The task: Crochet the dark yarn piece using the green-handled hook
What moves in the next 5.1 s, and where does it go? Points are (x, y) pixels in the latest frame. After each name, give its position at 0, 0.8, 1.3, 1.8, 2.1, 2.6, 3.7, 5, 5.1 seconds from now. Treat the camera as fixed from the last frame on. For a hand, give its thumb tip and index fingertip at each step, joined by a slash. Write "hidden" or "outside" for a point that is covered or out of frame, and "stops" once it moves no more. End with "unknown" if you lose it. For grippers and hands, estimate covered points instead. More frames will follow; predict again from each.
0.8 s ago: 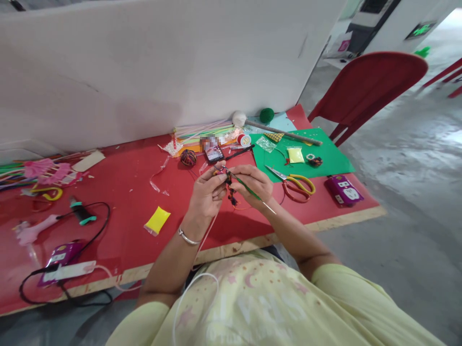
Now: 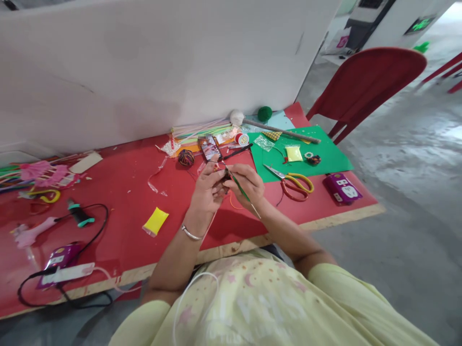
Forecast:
green-handled crochet hook: (241, 189) (255, 184) (253, 179) (251, 181) (251, 184) (247, 183) (248, 167) (240, 183) (240, 187)
dark crocheted yarn piece: (226, 177) (220, 194) (233, 193) (225, 189) (228, 189) (222, 186) (222, 180) (219, 182) (220, 178)
left hand: (226, 173)/(219, 153) (217, 181)/(222, 162) (231, 182)/(225, 159) (223, 176)/(213, 157) (224, 178)/(214, 158) (219, 171)/(211, 157) (219, 181)/(217, 158) (216, 175)/(208, 147) (219, 174)/(209, 148)
right hand: (227, 186)/(226, 175) (236, 197)/(229, 183) (241, 174)/(231, 183) (233, 172)/(224, 179) (233, 174)/(225, 181) (230, 173)/(224, 176) (235, 160)/(227, 166) (222, 179)/(223, 181) (223, 182)/(222, 181)

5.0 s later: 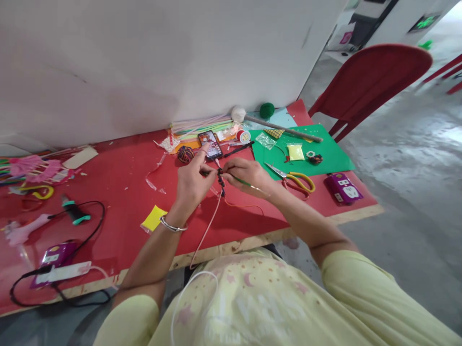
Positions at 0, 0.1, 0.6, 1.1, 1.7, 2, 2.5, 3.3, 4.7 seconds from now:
green-handled crochet hook: (243, 182) (243, 186) (244, 186) (237, 191) (240, 189) (238, 185) (246, 172) (244, 191) (257, 180)
dark crocheted yarn piece: (221, 181) (222, 177) (220, 176) (221, 177) (219, 182) (226, 198) (216, 183) (223, 183) (227, 193)
left hand: (218, 173)/(210, 144) (221, 172)/(210, 144) (219, 171)/(207, 145) (218, 175)/(220, 155) (219, 176)/(210, 148) (220, 175)/(211, 149) (218, 176)/(210, 147) (228, 173)/(222, 155) (219, 183)/(216, 158)
right hand: (224, 178)/(225, 180) (225, 181)/(224, 179) (226, 178)/(222, 178) (220, 188)/(221, 181) (222, 184)/(221, 181) (223, 180)/(221, 179) (223, 173)/(223, 179) (228, 181)/(228, 180) (238, 173)/(229, 181)

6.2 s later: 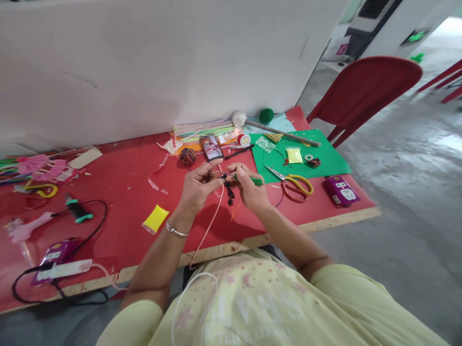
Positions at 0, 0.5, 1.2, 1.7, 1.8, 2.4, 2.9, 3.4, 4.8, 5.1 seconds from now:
green-handled crochet hook: (253, 181) (249, 186) (256, 182) (259, 186) (259, 188) (261, 190) (255, 184) (255, 177) (244, 198) (243, 194)
dark crocheted yarn piece: (229, 189) (228, 183) (219, 193) (226, 186) (227, 189) (222, 200) (233, 192) (227, 192) (223, 180) (222, 182)
left hand: (226, 180)/(222, 160) (227, 178)/(223, 160) (219, 185)/(221, 167) (226, 179)/(224, 164) (226, 180)/(225, 164) (222, 187)/(227, 173) (230, 180)/(228, 166) (227, 187)/(228, 173) (226, 185)/(225, 170) (225, 188)/(227, 174)
right hand: (238, 170)/(228, 178) (233, 178)/(225, 177) (236, 181)/(228, 185) (238, 182)/(230, 183) (238, 183)/(230, 184) (240, 193)/(232, 191) (238, 179)/(230, 183) (238, 170)/(232, 179) (226, 192)/(223, 188) (227, 193)/(223, 190)

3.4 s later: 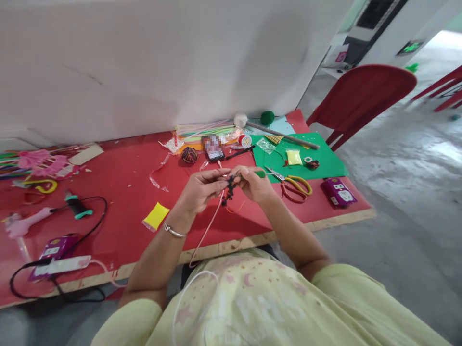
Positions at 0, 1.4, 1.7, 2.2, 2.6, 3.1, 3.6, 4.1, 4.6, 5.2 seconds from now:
green-handled crochet hook: (256, 175) (245, 196) (245, 192) (257, 178) (253, 184) (249, 189) (252, 184) (254, 183) (262, 180) (245, 193)
dark crocheted yarn piece: (229, 189) (225, 179) (224, 180) (227, 200) (226, 186) (232, 189) (231, 189) (225, 188) (229, 197) (226, 180)
left hand: (230, 184)/(230, 172) (228, 182)/(227, 169) (227, 186)/(229, 173) (226, 192)/(228, 188) (227, 180)/(227, 170) (228, 177)/(225, 171) (231, 180)/(227, 170) (223, 182)/(226, 172) (225, 189)/(229, 181) (227, 177)/(225, 172)
right hand: (241, 169)/(234, 177) (228, 190)/(225, 185) (229, 191)/(226, 187) (237, 185)/(234, 192) (236, 176)/(229, 182) (231, 181)/(228, 182) (232, 181)/(228, 182) (235, 185)/(229, 183) (244, 184)/(238, 188) (232, 182)/(226, 182)

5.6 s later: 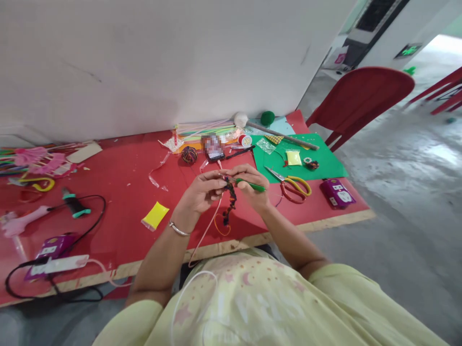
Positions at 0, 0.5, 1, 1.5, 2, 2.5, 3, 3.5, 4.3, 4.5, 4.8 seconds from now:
green-handled crochet hook: (253, 185) (256, 182) (264, 179) (250, 188) (257, 170) (259, 169) (247, 190) (244, 197) (247, 178) (248, 176) (252, 176)
dark crocheted yarn piece: (231, 199) (223, 199) (222, 199) (227, 176) (227, 194) (227, 193) (226, 179) (228, 180) (228, 192) (225, 187) (227, 195)
left hand: (226, 184)/(227, 173) (221, 187)/(227, 177) (220, 191)/(228, 185) (228, 178)/(226, 165) (226, 185)/(228, 178) (226, 184)/(229, 177) (225, 180)/(225, 171) (228, 181)/(228, 172) (226, 185)/(227, 180) (225, 181)/(227, 173) (227, 183)/(228, 168)
right hand: (238, 186)/(231, 183) (237, 191)/(231, 183) (244, 192)/(238, 188) (233, 179)/(227, 179) (241, 169)/(237, 178) (240, 172)/(236, 178) (228, 185)/(228, 183) (227, 189)/(227, 184) (237, 173)/(234, 182) (238, 170)/(232, 178) (239, 169)/(232, 177)

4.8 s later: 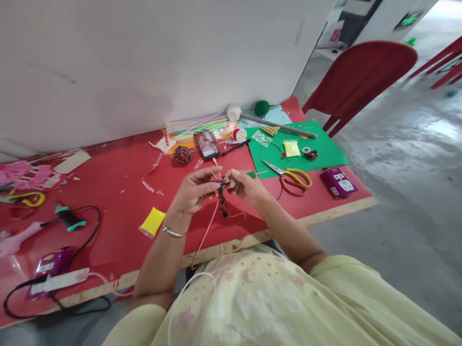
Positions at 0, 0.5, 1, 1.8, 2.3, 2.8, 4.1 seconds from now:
green-handled crochet hook: (247, 176) (250, 177) (248, 179) (249, 185) (242, 194) (247, 191) (256, 185)
dark crocheted yarn piece: (222, 198) (227, 200) (229, 200) (222, 196) (223, 182) (221, 187) (211, 202)
left hand: (220, 186)/(220, 169) (223, 187)/(226, 175) (226, 190)/(227, 168) (222, 187)/(203, 152) (222, 178)/(194, 153) (217, 183)/(205, 157) (214, 191)/(213, 161)
right hand: (232, 170)/(226, 179) (233, 177)/(228, 186) (232, 178)/(229, 188) (229, 178)/(224, 189) (230, 181)/(223, 184) (234, 191)/(222, 190) (236, 192)/(231, 193)

